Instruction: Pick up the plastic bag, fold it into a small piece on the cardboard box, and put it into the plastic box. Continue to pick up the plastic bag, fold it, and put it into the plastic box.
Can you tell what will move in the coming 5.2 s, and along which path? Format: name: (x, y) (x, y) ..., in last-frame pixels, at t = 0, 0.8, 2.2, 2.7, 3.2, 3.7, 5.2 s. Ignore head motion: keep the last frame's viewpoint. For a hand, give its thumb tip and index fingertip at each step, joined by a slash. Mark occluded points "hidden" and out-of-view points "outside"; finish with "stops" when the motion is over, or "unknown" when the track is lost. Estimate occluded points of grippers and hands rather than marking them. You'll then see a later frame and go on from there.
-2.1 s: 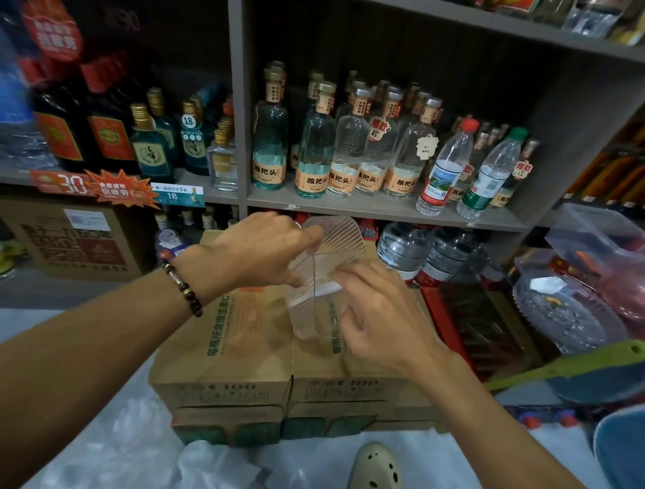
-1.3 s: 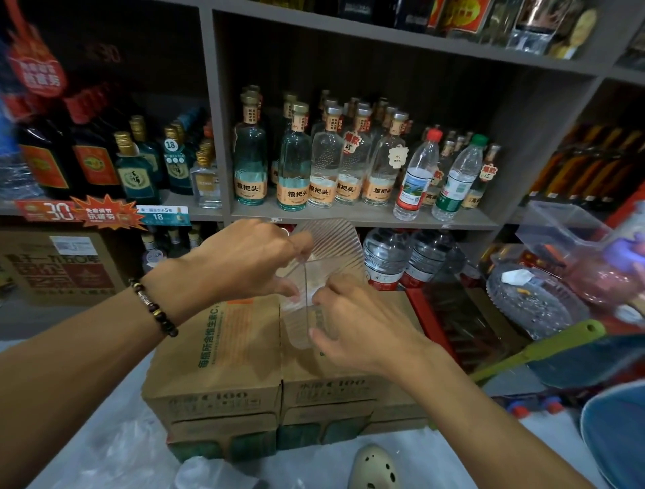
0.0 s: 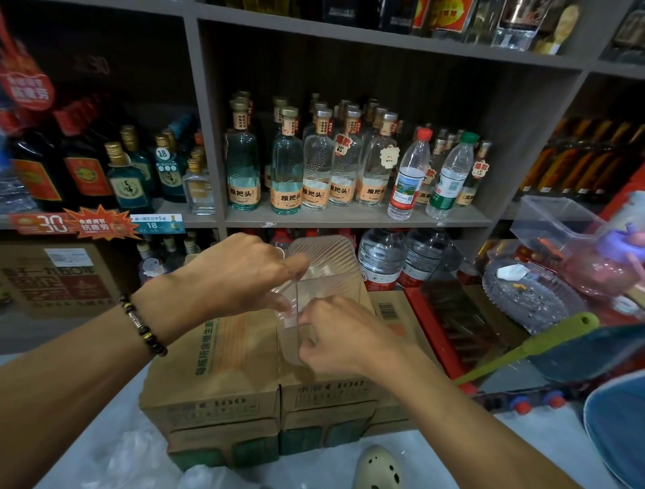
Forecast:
clear ribbed plastic box: (319, 290) (316, 294) (319, 295) (326, 262) (321, 254) (325, 250) (325, 250)
white plastic bag: (307, 307) (308, 300) (311, 304) (321, 274) (321, 261) stops
left hand: (302, 306)/(308, 265) (279, 318)/(283, 280) (297, 320)/(290, 290) (320, 260)/(302, 248) (305, 267)/(298, 245) outside outside
right hand: (303, 338)/(300, 334) (304, 331)/(306, 321) (320, 330)/(316, 318) (341, 280)/(343, 261) (324, 288)/(328, 274) (208, 403)/(217, 372) (224, 383)/(216, 397)

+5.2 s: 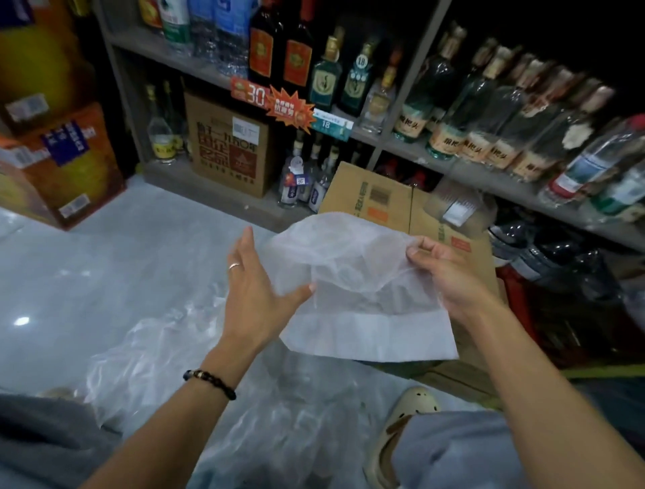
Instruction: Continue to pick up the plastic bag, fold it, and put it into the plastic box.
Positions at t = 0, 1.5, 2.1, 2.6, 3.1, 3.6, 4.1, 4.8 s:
white plastic bag: (358, 290) (398, 241) (384, 244) (392, 235) (396, 233) (393, 234) (387, 233) (408, 242)
left hand: (317, 284)/(250, 228) (421, 153)/(412, 174) (332, 177)/(314, 182) (372, 206)/(361, 223) (339, 251)/(356, 213) (345, 275)/(357, 242) (352, 267)/(363, 253) (359, 289)/(366, 245)
right hand: (401, 250)/(402, 254) (432, 215)/(429, 199) (448, 202)/(455, 209) (428, 183)/(427, 191) (463, 266)/(457, 260) (452, 279)/(469, 240) (432, 265)/(445, 245) (440, 253)/(441, 263)

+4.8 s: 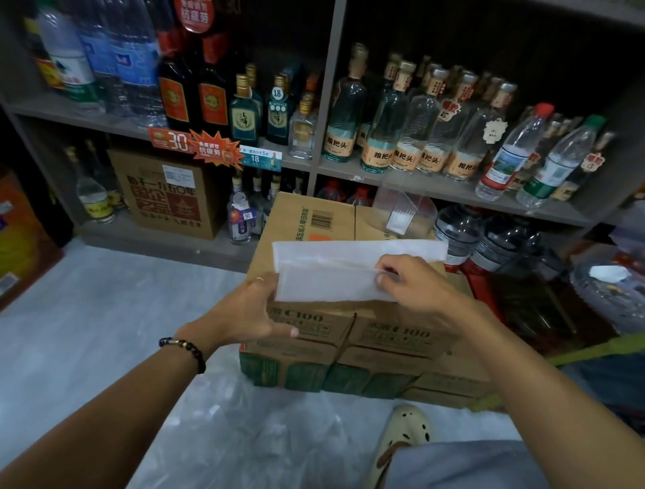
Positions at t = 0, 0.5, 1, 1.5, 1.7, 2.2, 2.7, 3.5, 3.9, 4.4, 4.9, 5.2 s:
white plastic bag: (343, 270) (342, 267) (342, 268) (358, 267) (348, 270) (350, 278) (340, 276) (343, 272) (346, 275) (357, 275) (346, 278) (348, 278)
left hand: (299, 331)/(303, 280) (279, 335)/(292, 283) (313, 257)/(307, 242) (314, 272)/(303, 243) (316, 273)/(303, 243) (305, 281)/(293, 250) (296, 293)/(288, 276) (274, 261)/(275, 259) (300, 286)/(294, 268) (299, 285)/(287, 259) (294, 290)/(282, 262) (280, 306)/(289, 276)
right hand: (378, 275)/(379, 286) (354, 247)/(355, 255) (349, 249)/(352, 254) (323, 271)/(321, 250) (370, 260)/(371, 240) (393, 308)/(381, 279) (387, 307)/(378, 296) (390, 271)/(392, 279) (384, 266)/(388, 269) (318, 273)/(316, 251) (379, 284)/(391, 261) (328, 299)/(333, 283)

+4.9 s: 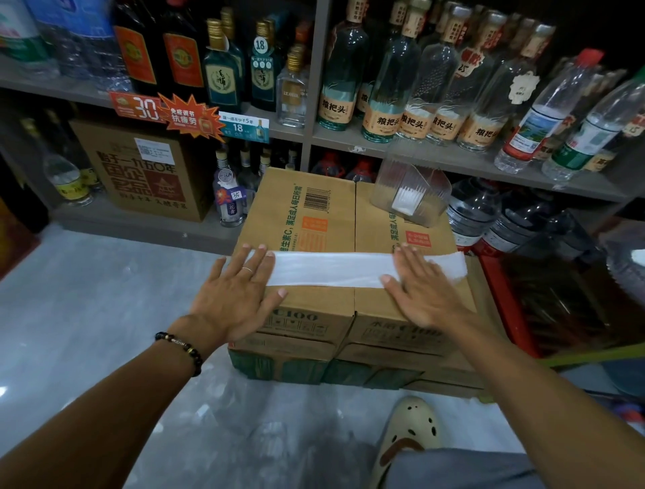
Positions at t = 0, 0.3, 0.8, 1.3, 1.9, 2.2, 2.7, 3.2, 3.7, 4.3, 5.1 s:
white plastic bag: (345, 269) (347, 271) (313, 242) (318, 262) (324, 281) (325, 279) (313, 274) (318, 277) (321, 281) (311, 270) (295, 273)
left hand: (282, 288)/(269, 252) (266, 305)/(277, 268) (258, 304)/(247, 257) (300, 319)/(302, 264) (309, 270)/(305, 241) (314, 277)/(311, 244) (360, 291)/(355, 258) (331, 292)/(319, 250) (310, 290)/(298, 260) (285, 328)/(297, 282) (299, 305)/(290, 278)
right hand: (384, 275)/(398, 247) (324, 297)/(330, 275) (327, 269)/(318, 279) (341, 255)/(340, 273) (332, 272)/(340, 284) (359, 259)/(354, 256) (343, 324)/(362, 268) (346, 326)/(363, 266) (355, 318)/(356, 275) (343, 261)/(337, 259) (312, 264)/(320, 270)

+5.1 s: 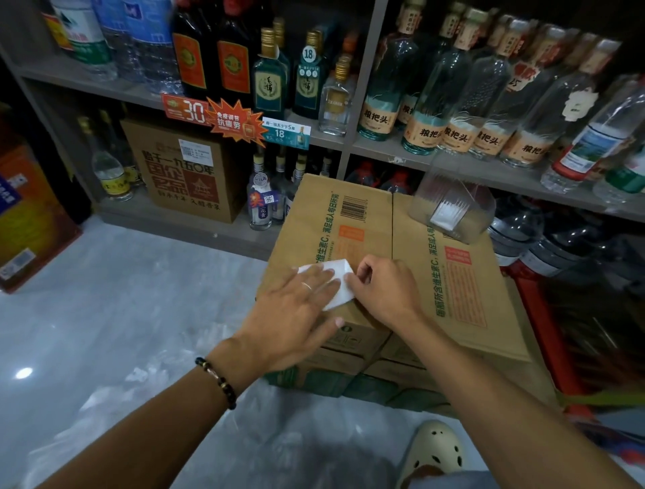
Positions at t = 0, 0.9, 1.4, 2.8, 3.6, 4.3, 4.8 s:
white plastic bag: (333, 282) (333, 287) (330, 291) (331, 291) (321, 296) (315, 299) (481, 228)
left hand: (337, 316)/(327, 286) (334, 331)/(319, 277) (309, 316)/(326, 285) (319, 309)/(317, 286) (291, 316)/(286, 313) (305, 295)/(311, 292) (429, 247)/(420, 235)
right hand: (349, 273)/(357, 281) (336, 307)/(340, 268) (350, 314)/(355, 265) (332, 306)/(337, 270) (324, 316)/(332, 270) (331, 287)/(328, 282) (472, 234)/(465, 236)

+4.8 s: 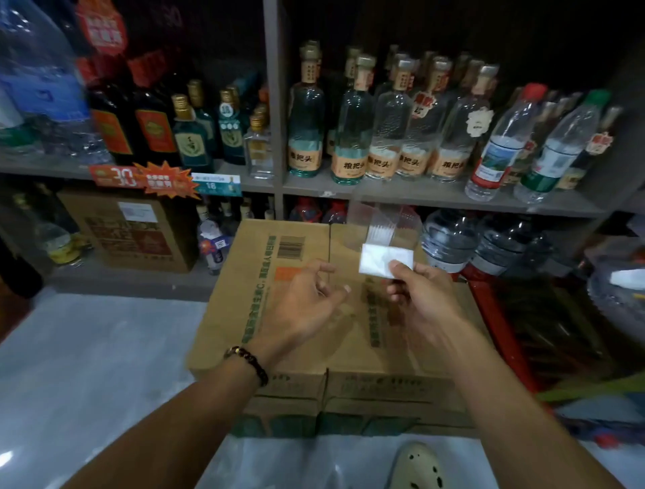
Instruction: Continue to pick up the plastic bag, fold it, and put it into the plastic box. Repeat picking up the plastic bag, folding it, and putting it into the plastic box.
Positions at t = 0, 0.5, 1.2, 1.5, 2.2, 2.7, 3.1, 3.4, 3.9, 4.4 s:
clear ribbed plastic box: (383, 227) (388, 228) (377, 203) (378, 186) (382, 199) (372, 223) (389, 232) stops
white plastic bag: (379, 235) (380, 238) (361, 231) hidden hidden hidden hidden hidden hidden hidden
white plastic bag: (386, 261) (426, 232) (391, 212) (378, 206) (375, 214) (371, 239) (388, 242) stops
left hand: (347, 284)/(339, 273) (377, 228)/(363, 217) (351, 232)/(338, 206) (345, 214)/(339, 185) (336, 227)/(337, 192) (366, 238)/(350, 209) (385, 228)/(363, 225) (380, 225)/(363, 203) (309, 347)/(290, 344) outside
right hand: (388, 264)/(382, 267) (431, 231)/(429, 230) (402, 207)/(403, 212) (375, 202)/(380, 202) (361, 284)/(380, 239) (387, 262)/(396, 229) (397, 260)/(407, 256) (394, 257)/(402, 252) (319, 299)/(329, 289) (158, 484)/(174, 467)

